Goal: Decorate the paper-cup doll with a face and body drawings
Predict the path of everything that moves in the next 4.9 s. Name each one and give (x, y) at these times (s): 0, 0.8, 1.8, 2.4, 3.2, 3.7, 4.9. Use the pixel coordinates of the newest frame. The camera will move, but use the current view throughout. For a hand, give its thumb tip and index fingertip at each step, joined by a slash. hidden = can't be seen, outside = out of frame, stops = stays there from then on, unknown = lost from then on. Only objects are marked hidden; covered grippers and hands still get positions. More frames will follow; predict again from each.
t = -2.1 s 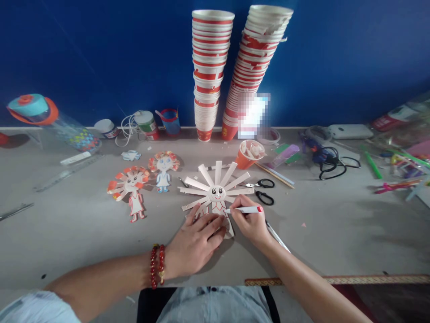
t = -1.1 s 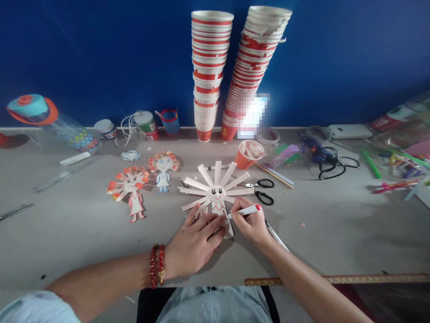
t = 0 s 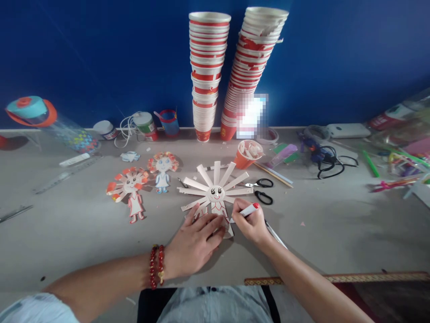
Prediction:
white marker with red end: (247, 212) (245, 219) (236, 215) stops
small red marker cap: hidden (203, 241) (200, 216) stops
left hand: (217, 247)/(227, 231) (211, 235)/(223, 225) (200, 216)/(216, 205) (202, 213)/(214, 204) (204, 216)/(215, 206) (202, 216)/(215, 206) (198, 213)/(213, 205)
right hand: (235, 214)/(241, 220) (229, 207)/(223, 202) (223, 217)/(222, 221) stops

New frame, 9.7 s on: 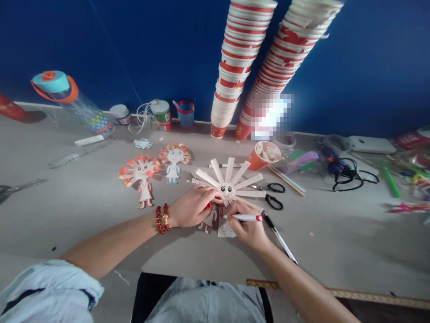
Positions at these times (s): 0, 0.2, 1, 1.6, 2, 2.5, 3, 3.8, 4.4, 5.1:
white marker with red end: (245, 217) (244, 218) (243, 219) (248, 216) (257, 217) (252, 225) (250, 224) (251, 225) stops
left hand: (207, 206)/(223, 202) (207, 206)/(223, 202) (207, 207)/(224, 203) (208, 213)/(225, 215) (209, 224)/(226, 229) (212, 228)/(227, 235) stops
right hand: (233, 217)/(232, 221) (232, 217)/(232, 222) (230, 220)/(231, 224) (235, 219)/(236, 223) (241, 220)/(242, 221) (238, 222)/(238, 227) (237, 222)/(236, 227) (239, 223)/(238, 227) (240, 223)/(241, 230) (240, 226)/(242, 232)

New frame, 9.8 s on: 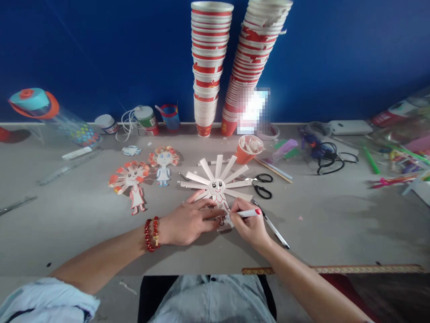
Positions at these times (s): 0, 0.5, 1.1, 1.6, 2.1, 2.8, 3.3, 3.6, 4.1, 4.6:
white marker with red end: (245, 214) (246, 214) (247, 214) (250, 214) (251, 213) (250, 213) (249, 214) (250, 213) (255, 213) (250, 213)
right hand: (233, 213)/(236, 219) (233, 215)/(237, 221) (235, 215)/(240, 222) (237, 214)/(242, 223) (238, 213)/(243, 221) (238, 212)/(240, 220) (237, 213)/(240, 220) (238, 213)/(241, 221) (241, 212)/(245, 220) (237, 212)/(240, 219)

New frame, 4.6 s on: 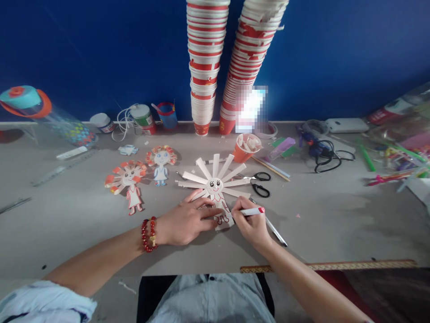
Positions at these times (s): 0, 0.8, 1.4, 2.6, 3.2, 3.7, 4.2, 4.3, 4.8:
white marker with red end: (249, 212) (250, 210) (253, 209) (242, 214) (239, 214) (239, 215) (242, 214) (243, 214) (248, 212)

